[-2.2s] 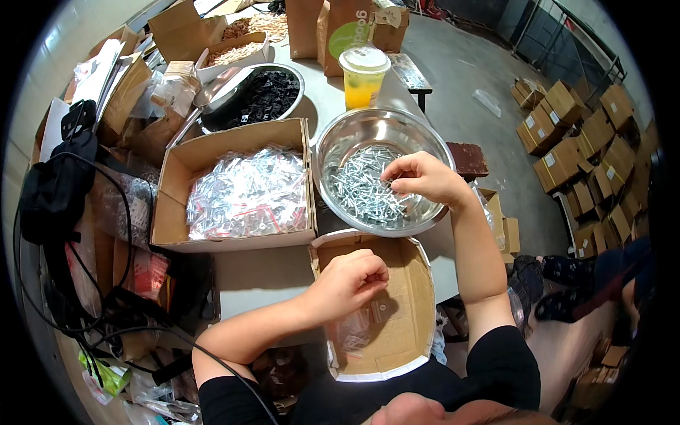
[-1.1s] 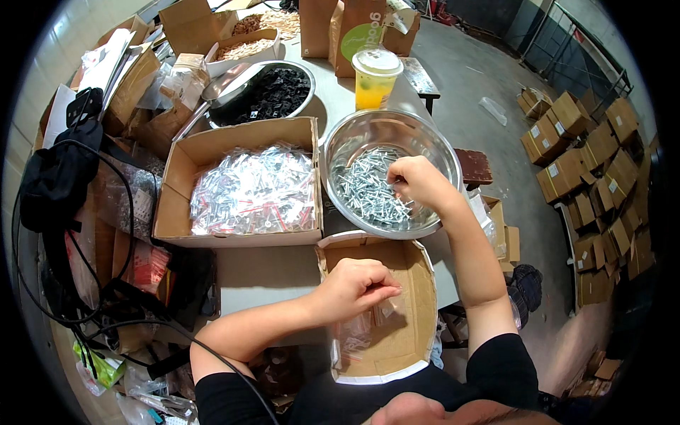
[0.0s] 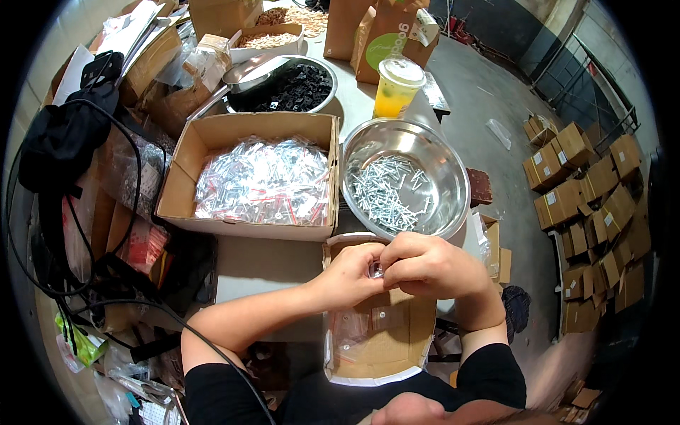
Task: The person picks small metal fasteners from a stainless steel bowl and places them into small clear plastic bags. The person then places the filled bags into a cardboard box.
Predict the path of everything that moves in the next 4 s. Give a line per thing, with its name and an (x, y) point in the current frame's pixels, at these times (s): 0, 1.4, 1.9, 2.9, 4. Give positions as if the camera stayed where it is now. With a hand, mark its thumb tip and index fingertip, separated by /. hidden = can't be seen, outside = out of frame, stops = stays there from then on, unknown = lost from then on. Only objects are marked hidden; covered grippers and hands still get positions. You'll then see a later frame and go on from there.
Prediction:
left hand: (396, 282)/(393, 267) (379, 266)/(376, 261) (371, 253)/(366, 255) (367, 273)/(367, 266) (279, 179)/(281, 179)
right hand: (396, 286)/(393, 282) (392, 269)/(398, 261) (393, 257)/(395, 252) (382, 253)/(395, 246) (379, 227)/(386, 219)

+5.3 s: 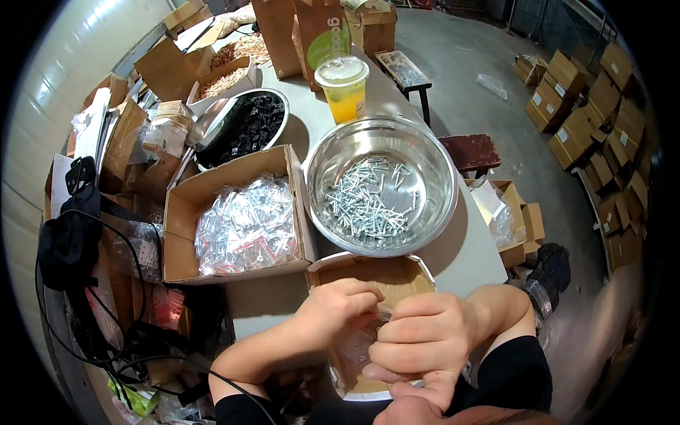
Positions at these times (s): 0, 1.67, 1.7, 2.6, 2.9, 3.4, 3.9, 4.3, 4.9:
small clear zip bag: (377, 319) (377, 270) (381, 272) (384, 288) (380, 296) (375, 294) (373, 297) (375, 302) (369, 294)
left hand: (376, 315)/(372, 308) (376, 280)/(375, 272) (378, 281)/(378, 274) (387, 290)/(383, 282) (381, 293)/(377, 289) (377, 285)/(378, 281) (379, 286)/(371, 287) (379, 290)/(372, 289) (384, 292)/(363, 284)
right hand: (384, 368)/(384, 365) (384, 231)/(369, 203) (384, 222)/(369, 193) (380, 213)/(376, 198) (381, 207)/(376, 192) (383, 206)/(371, 198) (387, 196)/(375, 192) (387, 200)/(373, 189) (388, 201)/(385, 197)

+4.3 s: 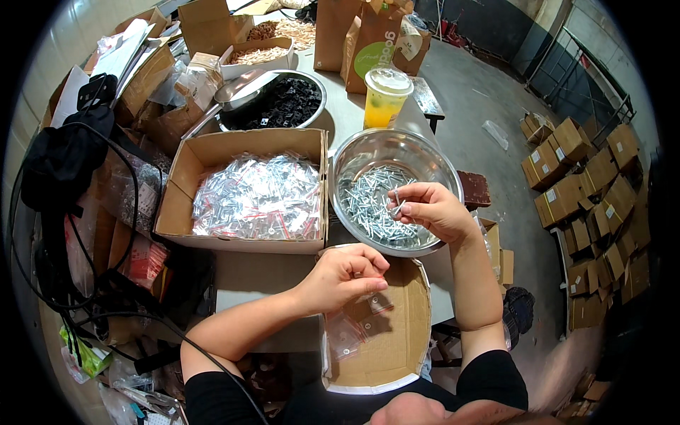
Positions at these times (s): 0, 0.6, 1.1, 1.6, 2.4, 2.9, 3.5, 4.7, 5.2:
small clear zip bag: hidden hidden hidden hidden hidden (387, 307) (381, 308) (376, 287) (373, 300)
pinch of silver screws: (398, 207) (399, 209) (368, 266) (364, 277) (377, 287) hidden hidden hidden hidden
pinch of silver screws: hidden hidden hidden hidden hidden hidden (399, 210) (406, 193) (406, 202)
left hand: (382, 286)/(374, 284) (386, 288)/(365, 279) (389, 286)/(389, 272) (388, 298)/(383, 282) (370, 271)/(366, 267) (372, 328)/(394, 311) (382, 301)/(384, 291) (379, 285)/(371, 284) (373, 288)/(368, 283)
right hand: (403, 206)/(390, 194) (403, 207)/(400, 204) (381, 264)/(377, 253) (380, 286)/(376, 275) (386, 277)/(389, 268) (387, 221)/(384, 198) (400, 213)/(398, 209) (417, 186)/(411, 180) (413, 192)/(406, 181)

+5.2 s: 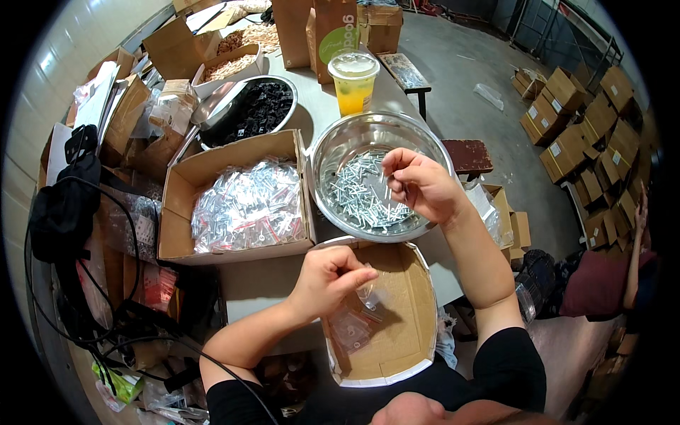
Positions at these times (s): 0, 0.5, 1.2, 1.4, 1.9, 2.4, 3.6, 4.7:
small clear zip bag: (371, 290) (374, 277) (372, 279) (368, 271) (364, 278) (365, 281) (359, 271) (356, 274)
pinch of silver screws: (389, 185) (376, 215) (372, 229) (365, 241) (351, 269) (349, 276) (352, 266) (356, 275)
left hand: (369, 278)/(364, 274) (365, 268)/(363, 266) (377, 267)/(371, 265) (374, 276)/(364, 278) (383, 284)/(378, 267) (387, 282)/(378, 266) (387, 280)/(381, 267) (385, 291)/(379, 269)
right hand: (394, 174)/(385, 164) (380, 221)/(363, 202) (384, 238)/(362, 207) (378, 249)/(361, 224) (369, 272)/(351, 266) (391, 278)/(360, 272) (371, 272)/(363, 264) (370, 280)/(365, 267)

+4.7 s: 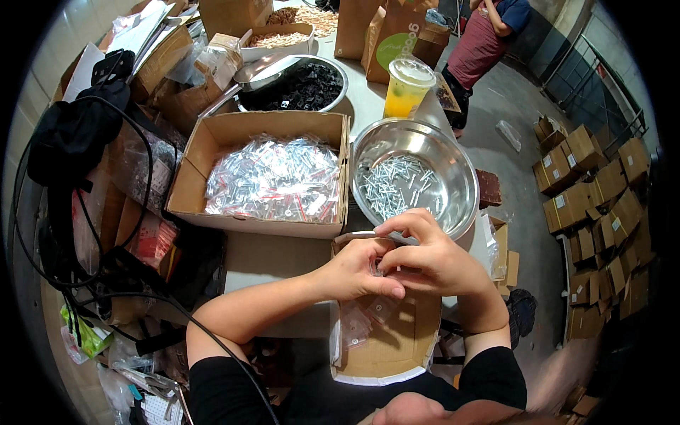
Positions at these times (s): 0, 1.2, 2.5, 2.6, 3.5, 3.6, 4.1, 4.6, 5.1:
small clear zip bag: (378, 270) (397, 245) hidden hidden hidden hidden hidden hidden hidden
small clear zip bag: hidden hidden (376, 312) (376, 310) (385, 299) (387, 300) (390, 304) (395, 307) (384, 306)
pinch of silver screws: (378, 271) (397, 248) hidden hidden hidden hidden hidden hidden hidden
left hand: (402, 292)/(398, 269) (384, 244)/(383, 245) (372, 317)/(389, 305) (366, 318)/(380, 307) (395, 289)/(397, 282) (395, 289)/(396, 283) (399, 288)/(395, 281) (396, 289)/(388, 287) (392, 291)/(391, 286)
right hand: (393, 277)/(393, 264) (408, 261)/(418, 257) (395, 228)/(390, 203) (395, 230)/(390, 207) (405, 206)/(401, 202) (406, 206)/(402, 202) (406, 208)/(400, 204) (403, 209)/(400, 204) (400, 216)/(394, 210)

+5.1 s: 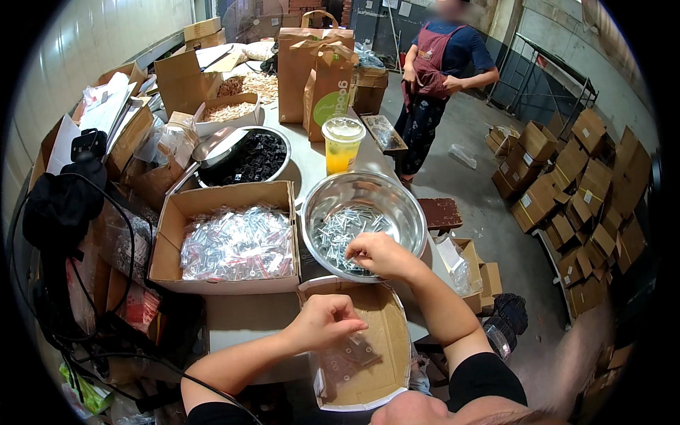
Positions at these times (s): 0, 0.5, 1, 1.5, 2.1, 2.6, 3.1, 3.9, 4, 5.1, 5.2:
small clear zip bag: (356, 340) (355, 343) (356, 337) (353, 332) (348, 317) (349, 317) (347, 306) (350, 293) (350, 293) hidden hidden
pinch of silver screws: (351, 259) (349, 270) (354, 248) (364, 234) (364, 247) (368, 250) (343, 298) (351, 296) (351, 295) hidden hidden
left hand: (359, 326)/(359, 322) (362, 330)/(358, 325) (365, 324)/(357, 319) (367, 323)/(343, 315) (365, 311)/(351, 313) (365, 312)/(350, 311) (367, 313)/(368, 299) (346, 290)/(341, 289) (345, 290)/(341, 289) (356, 375)/(365, 365) (354, 375)/(360, 365)
right hand: (356, 260)/(349, 256) (357, 272)/(350, 271) (360, 250)/(354, 245) (367, 237)/(360, 230) (365, 251)/(360, 242) (366, 248)/(364, 241) (359, 298)/(351, 290) (358, 292)/(359, 285) (357, 292)/(359, 284) (366, 273)/(348, 248) (364, 272)/(352, 254)

